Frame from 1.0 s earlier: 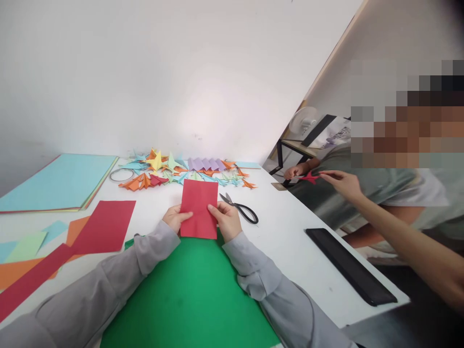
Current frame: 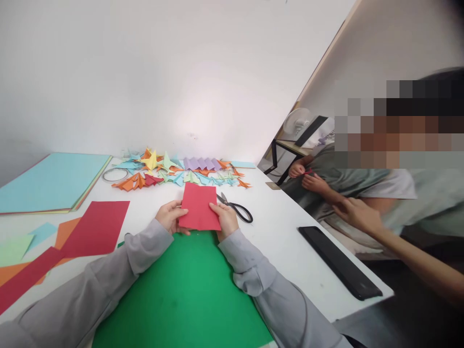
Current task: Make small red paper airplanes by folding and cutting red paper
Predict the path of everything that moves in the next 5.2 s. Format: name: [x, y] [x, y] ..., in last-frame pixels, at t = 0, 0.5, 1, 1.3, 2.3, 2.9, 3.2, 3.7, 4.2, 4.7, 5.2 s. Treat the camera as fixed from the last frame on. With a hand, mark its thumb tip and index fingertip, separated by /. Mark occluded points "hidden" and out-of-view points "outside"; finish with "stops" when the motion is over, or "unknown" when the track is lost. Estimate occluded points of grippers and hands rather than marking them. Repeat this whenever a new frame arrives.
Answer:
small red paper sheet: [199, 207] [202, 210] [189, 204] [198, 199] [198, 195] [189, 201] [184, 203] [187, 214] [190, 221] [188, 226] [193, 218]
left hand: [190, 209]/[188, 202] [195, 213]/[192, 196] [191, 208]/[183, 197] [191, 209]/[189, 198] [189, 210]/[187, 202] [190, 206]/[184, 200] [191, 205]/[182, 198] [187, 209]/[183, 197] [190, 208]/[189, 206] [183, 203]/[180, 200] [178, 194]/[172, 188]
right hand: [210, 202]/[212, 206] [205, 203]/[208, 206] [194, 212]/[196, 206] [198, 206]/[198, 202] [198, 202]/[197, 197] [194, 220]/[188, 217] [185, 233]/[178, 230] [194, 214]/[199, 206] [200, 208]/[203, 208] [196, 212]/[199, 213] [201, 209]/[203, 208]

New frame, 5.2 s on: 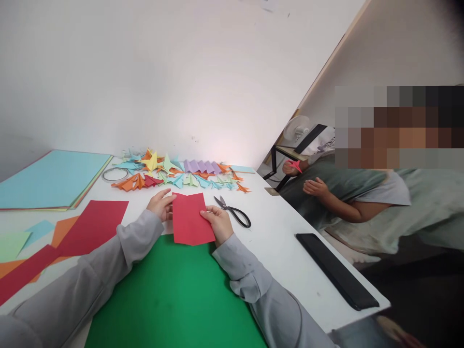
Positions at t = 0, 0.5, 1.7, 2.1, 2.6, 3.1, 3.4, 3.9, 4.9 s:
small red paper sheet: [191, 219] [192, 215] [194, 246] [194, 248] [193, 250] [193, 248] [195, 239] [200, 241] [198, 243]
left hand: [178, 195]/[172, 188] [184, 200]/[172, 186] [187, 230]/[186, 226] [188, 230]/[187, 219] [188, 231]/[187, 216] [188, 230]/[185, 216] [181, 206]/[182, 203] [192, 216]/[190, 214] [198, 219]/[191, 225]
right hand: [200, 211]/[202, 210] [204, 211]/[205, 209] [197, 219]/[194, 213] [200, 225]/[191, 216] [200, 227]/[192, 221] [203, 226]/[194, 221] [207, 216]/[201, 212] [198, 217]/[198, 215] [198, 215]/[203, 224]

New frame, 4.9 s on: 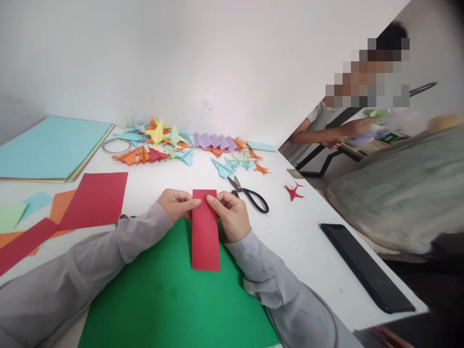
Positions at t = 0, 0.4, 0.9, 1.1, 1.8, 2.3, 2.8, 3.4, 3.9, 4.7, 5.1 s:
small red paper sheet: [205, 229] [220, 217] [218, 218] [207, 227] [206, 220] [198, 223] [199, 226] stops
left hand: [207, 203]/[198, 208] [218, 241]/[210, 240] [211, 219]/[199, 222] [217, 228]/[198, 215] [201, 211]/[194, 199] [183, 208]/[194, 202] [185, 207]/[192, 197] [185, 201]/[193, 195] stops
right hand: [206, 197]/[212, 208] [229, 184]/[233, 197] [227, 184]/[232, 198] [211, 192]/[217, 203] [210, 193]/[212, 199] [210, 203]/[205, 195] [211, 206]/[201, 199] [211, 204]/[203, 200] [207, 208]/[198, 203] stops

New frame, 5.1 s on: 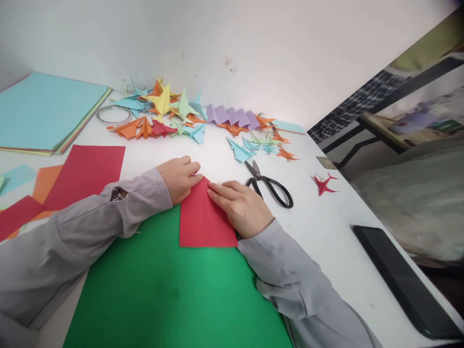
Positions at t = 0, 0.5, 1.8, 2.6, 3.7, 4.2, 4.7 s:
left hand: [191, 184]/[199, 179] [191, 185]/[200, 179] [190, 185]/[204, 176] [189, 186]/[204, 176] [193, 201]/[206, 195] [193, 198]/[204, 195] [191, 192]/[203, 195]
right hand: [215, 198]/[205, 191] [216, 199]/[204, 193] [214, 199]/[204, 192] [214, 199]/[204, 192] [212, 198]/[203, 191] [199, 203]/[201, 189] [209, 194]/[214, 204]

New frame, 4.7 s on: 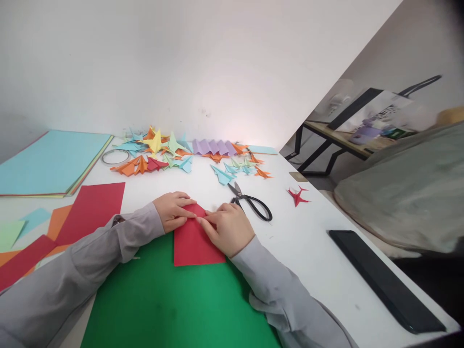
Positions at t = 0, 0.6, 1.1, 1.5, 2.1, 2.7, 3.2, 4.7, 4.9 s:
left hand: [185, 217]/[196, 218] [199, 229]/[204, 212] [194, 221]/[198, 203] [193, 219]/[198, 201] [188, 213]/[186, 197] [184, 218]/[195, 199] [191, 223]/[200, 218] [194, 223]/[200, 223] [194, 224]/[200, 222]
right hand: [199, 218]/[205, 226] [205, 219]/[206, 218] [206, 223]/[210, 223] [204, 223]/[210, 224] [199, 219]/[195, 211] stops

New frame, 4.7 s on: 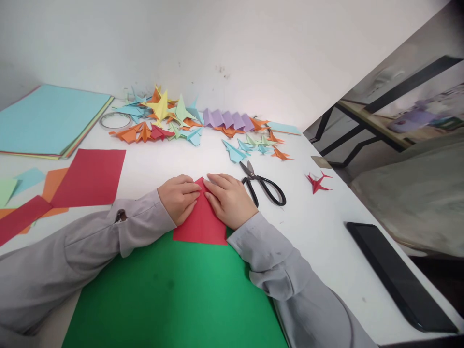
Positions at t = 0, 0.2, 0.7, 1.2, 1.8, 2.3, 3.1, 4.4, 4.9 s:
left hand: [198, 199]/[204, 199] [198, 199]/[204, 198] [197, 199]/[204, 198] [197, 199]/[203, 198] [199, 204]/[203, 198] [200, 208]/[201, 199] [199, 208]/[205, 198] [198, 209]/[206, 199] [196, 208]/[201, 201]

